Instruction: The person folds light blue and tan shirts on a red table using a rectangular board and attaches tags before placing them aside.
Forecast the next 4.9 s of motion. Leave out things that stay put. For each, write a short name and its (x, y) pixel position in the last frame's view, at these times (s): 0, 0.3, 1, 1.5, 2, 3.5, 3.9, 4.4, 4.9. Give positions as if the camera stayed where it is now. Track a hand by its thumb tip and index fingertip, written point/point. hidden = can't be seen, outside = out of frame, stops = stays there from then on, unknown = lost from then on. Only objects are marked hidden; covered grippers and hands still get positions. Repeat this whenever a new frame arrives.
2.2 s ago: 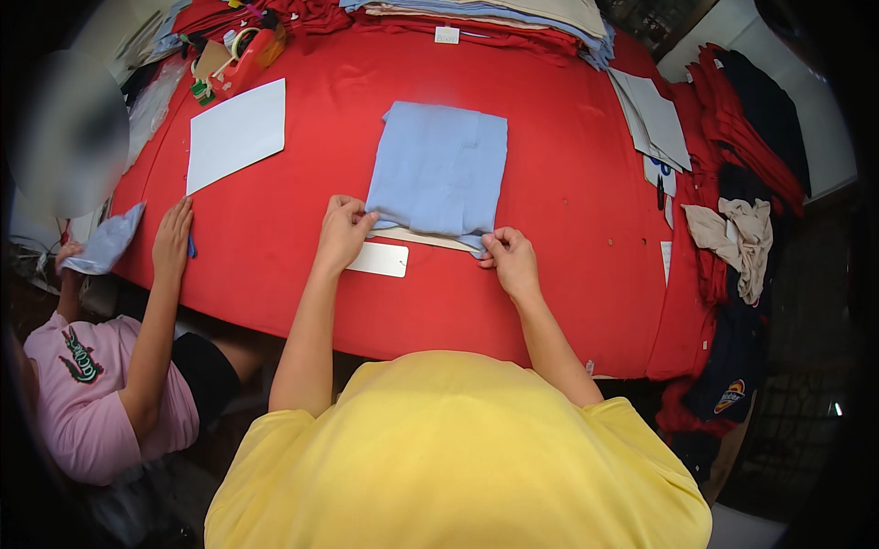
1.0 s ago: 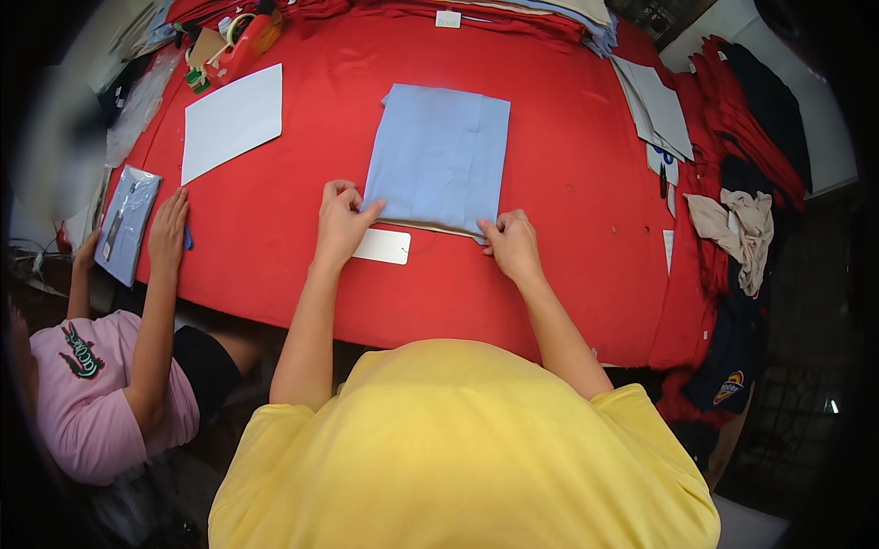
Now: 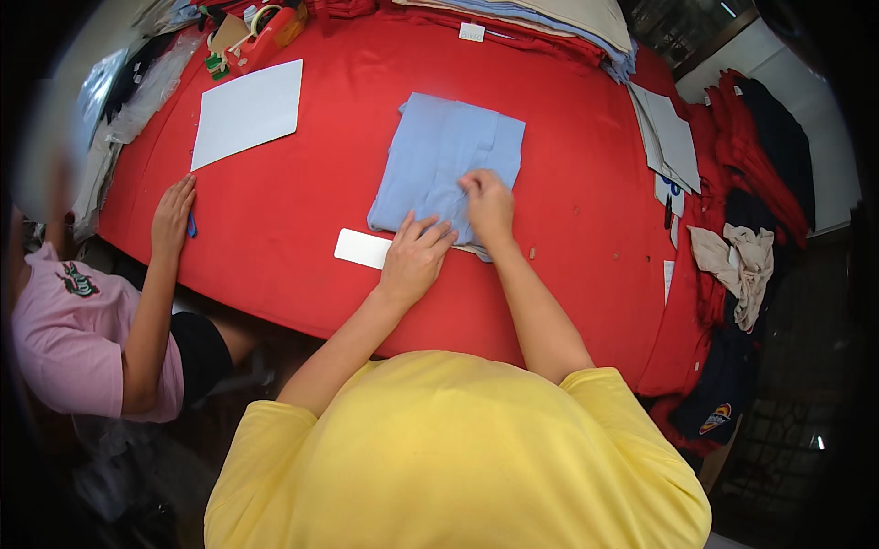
light blue folded shirt: (446, 167) (448, 172) (452, 172) (472, 146) (449, 228) (446, 240) stops
left hand: (442, 244)/(453, 231) (440, 247)/(453, 233) (381, 214)/(367, 203) (382, 120)/(388, 92) (400, 147)/(401, 146) (426, 169)/(434, 156) (430, 175)/(438, 160) (433, 173)/(439, 159) (398, 158)/(390, 158)
right hand: (471, 177)/(473, 176) (587, 174)/(575, 177) (489, 257)/(484, 241) (569, 172)/(564, 160) (505, 155)/(495, 153) (485, 207)/(499, 195) (483, 215)/(496, 207) (468, 215)/(475, 216) (502, 174)/(508, 173)

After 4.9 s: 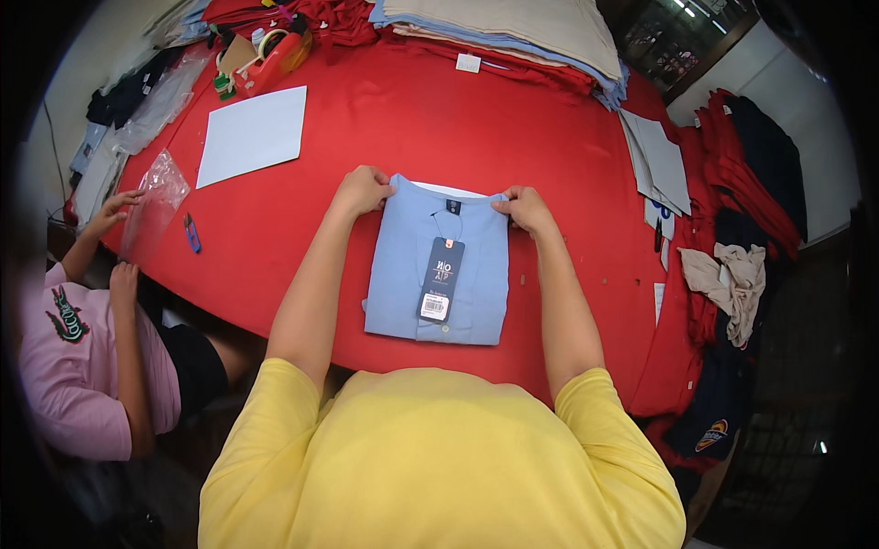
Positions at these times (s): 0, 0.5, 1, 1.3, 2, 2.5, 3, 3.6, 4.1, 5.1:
light blue folded shirt: (439, 264) (440, 266) (451, 207) (404, 232) (396, 269) (399, 273) (406, 274) (403, 272) (399, 269) (409, 278)
white rectangular board: (253, 135) (253, 135) (253, 135) (253, 135) (247, 140) (366, 127) stops
left hand: (392, 188)/(385, 188) (400, 183)/(394, 176) (377, 138)/(387, 129) (292, 170)/(297, 157) (264, 159)/(246, 146) (293, 149)/(281, 131) (236, 126)/(219, 117) (157, 247)/(144, 252) (198, 265)/(178, 255) (216, 117)/(208, 109)
right hand: (492, 203)/(498, 202) (501, 204)/(506, 198) (552, 187)/(538, 180) (512, 225)/(498, 209) (451, 218)/(447, 207) (454, 225)/(451, 215) (456, 215)/(456, 215) (454, 210)/(454, 211) (453, 206)/(451, 209) (459, 214)/(458, 217)

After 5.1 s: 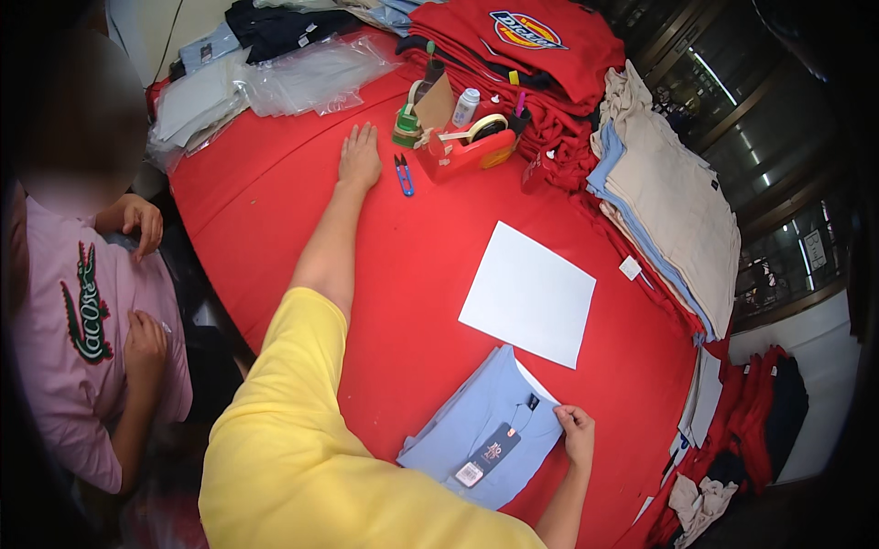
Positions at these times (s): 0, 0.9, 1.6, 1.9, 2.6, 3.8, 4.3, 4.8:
light blue folded shirt: (485, 432) (484, 418) (475, 413) (479, 417) (470, 421) (322, 269) (253, 246) (253, 246)
white rectangular board: (529, 292) (529, 292) (529, 292) (529, 292) (529, 292) (529, 292) (529, 292) (544, 343)
left hand: (379, 148)/(374, 129) (417, 416)/(420, 384) (449, 376)/(439, 369) (334, 379)/(299, 352) (493, 353)/(501, 333) (337, 159)/(331, 146) (370, 162)/(367, 151) (515, 322)/(511, 293)
right hand: (559, 411)/(556, 411) (561, 399)/(556, 397) (552, 405)/(551, 395) (554, 411)/(553, 401) (543, 411)/(545, 393) (315, 282)/(256, 263) (430, 284)/(432, 247) (524, 380)/(555, 347)

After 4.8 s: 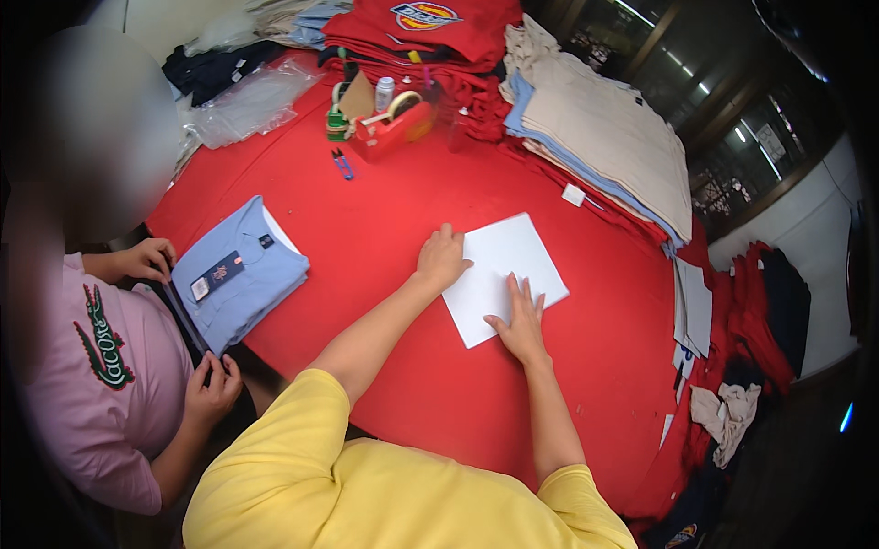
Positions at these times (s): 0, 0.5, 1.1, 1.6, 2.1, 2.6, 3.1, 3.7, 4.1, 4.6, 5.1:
white rectangular board: (500, 276) (564, 291) (711, 313) (696, 308) stops
tan shirt: (611, 137) (611, 137) (611, 137) (604, 136) (621, 198) (565, 319) (565, 319) (565, 319) (558, 324) (548, 318) (460, 368)
left hand: (469, 265)/(458, 240) (523, 301)/(522, 293) (588, 365)/(588, 354) (583, 371)/(585, 363) (548, 328)/(551, 319) (452, 244)/(449, 239) (399, 227)/(397, 224) (441, 215)/(438, 213) (552, 250)/(553, 242) (531, 294)/(538, 279) (376, 346)/(384, 337)
right hand: (492, 315)/(511, 276) (562, 437)/(557, 423) (707, 351)/(712, 346) (680, 224)/(682, 226) (651, 327)/(655, 328) (505, 350)/(498, 309) (420, 347)/(409, 291) (466, 428)/(441, 417) (592, 357)/(586, 357) (573, 272)/(584, 259) (476, 406)/(483, 390)

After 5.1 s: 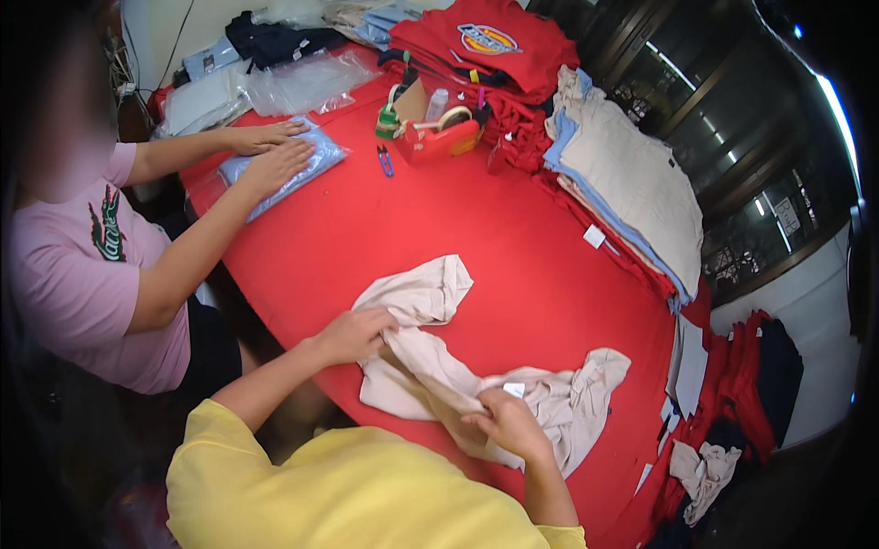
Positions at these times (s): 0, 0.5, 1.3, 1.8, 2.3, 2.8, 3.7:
tan shirt: (460, 377) (482, 337) (565, 373) (546, 388) (543, 399) (525, 398) (516, 380)
left hand: (382, 339)/(392, 331) (209, 237)/(203, 216) (523, 313)/(525, 286) (434, 439)/(416, 432) (382, 400)/(377, 372) (363, 450)/(360, 435) (416, 219)/(398, 217)
right hand: (470, 417)/(479, 403) (720, 432)/(716, 418) (620, 408)/(635, 397) (626, 472)/(634, 473) (594, 509)/(602, 506) (625, 437)/(639, 427) (620, 404)/(635, 395)

